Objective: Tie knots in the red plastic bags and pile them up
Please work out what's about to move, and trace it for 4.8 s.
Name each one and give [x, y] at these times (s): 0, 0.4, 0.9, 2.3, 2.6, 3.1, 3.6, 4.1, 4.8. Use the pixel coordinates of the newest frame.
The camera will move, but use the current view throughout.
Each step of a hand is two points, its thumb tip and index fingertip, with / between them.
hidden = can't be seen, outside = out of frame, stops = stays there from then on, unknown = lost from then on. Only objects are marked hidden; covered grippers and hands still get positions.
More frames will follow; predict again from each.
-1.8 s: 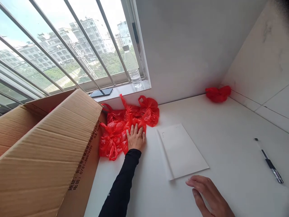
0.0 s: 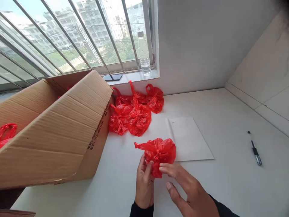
red plastic bag: [159, 154] [150, 174] [151, 163] [160, 163] [161, 165] [157, 165] [155, 165] [157, 172] [157, 164]
left hand: [152, 158]/[147, 149] [152, 167]/[151, 155] [154, 168]/[153, 160] [157, 178]/[160, 178] [145, 171]/[145, 163] [136, 169]/[136, 167] [136, 170]/[136, 166] [137, 172]/[136, 164] [142, 169]/[141, 183]
right hand: [170, 181]/[159, 168] [169, 171]/[161, 163] [165, 169]/[161, 163] [174, 166]/[175, 172] [183, 161]/[183, 161] [187, 160]/[185, 164] [195, 173]/[194, 173] [175, 206]/[177, 206] [170, 189]/[156, 189]

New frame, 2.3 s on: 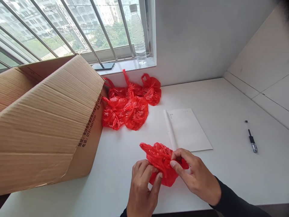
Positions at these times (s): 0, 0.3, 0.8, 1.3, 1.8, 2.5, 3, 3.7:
red plastic bag: [163, 163] [165, 166] [161, 166] [159, 168] [160, 177] [161, 168] [161, 167] [151, 172]
left hand: [157, 173]/[160, 173] [144, 168]/[144, 159] [134, 166]/[134, 163] [134, 168]/[134, 163] [135, 171]/[134, 161] [141, 167]/[140, 182] [139, 164]/[143, 166] [141, 163]/[137, 172]
right hand: [175, 161]/[176, 166] [184, 154]/[184, 155] [189, 153]/[186, 157] [198, 167]/[197, 166] [179, 204]/[181, 202] [172, 186]/[158, 187] [162, 185]/[148, 185] unknown

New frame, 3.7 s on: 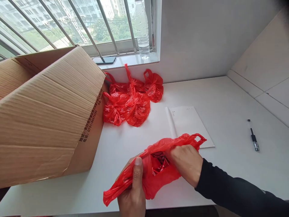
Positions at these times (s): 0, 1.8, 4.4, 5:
red plastic bag: [160, 166] [164, 169] [188, 186] [182, 172]
left hand: [144, 158]/[140, 168] [149, 157]/[152, 164] [180, 164]/[183, 162] unknown

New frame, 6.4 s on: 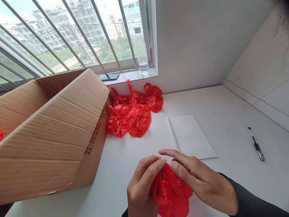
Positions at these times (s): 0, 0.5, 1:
red plastic bag: [174, 192] [172, 184] [173, 181]
left hand: [165, 173]/[169, 164] [151, 186]/[151, 162] [167, 191]/[169, 166]
right hand: [171, 167]/[158, 156] [185, 156]/[184, 164] [186, 177]/[185, 176]

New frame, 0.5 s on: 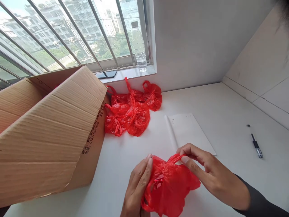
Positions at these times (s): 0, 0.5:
left hand: [150, 187]/[150, 162] [166, 192]/[168, 166]
right hand: [184, 156]/[183, 165] [185, 177]/[184, 176]

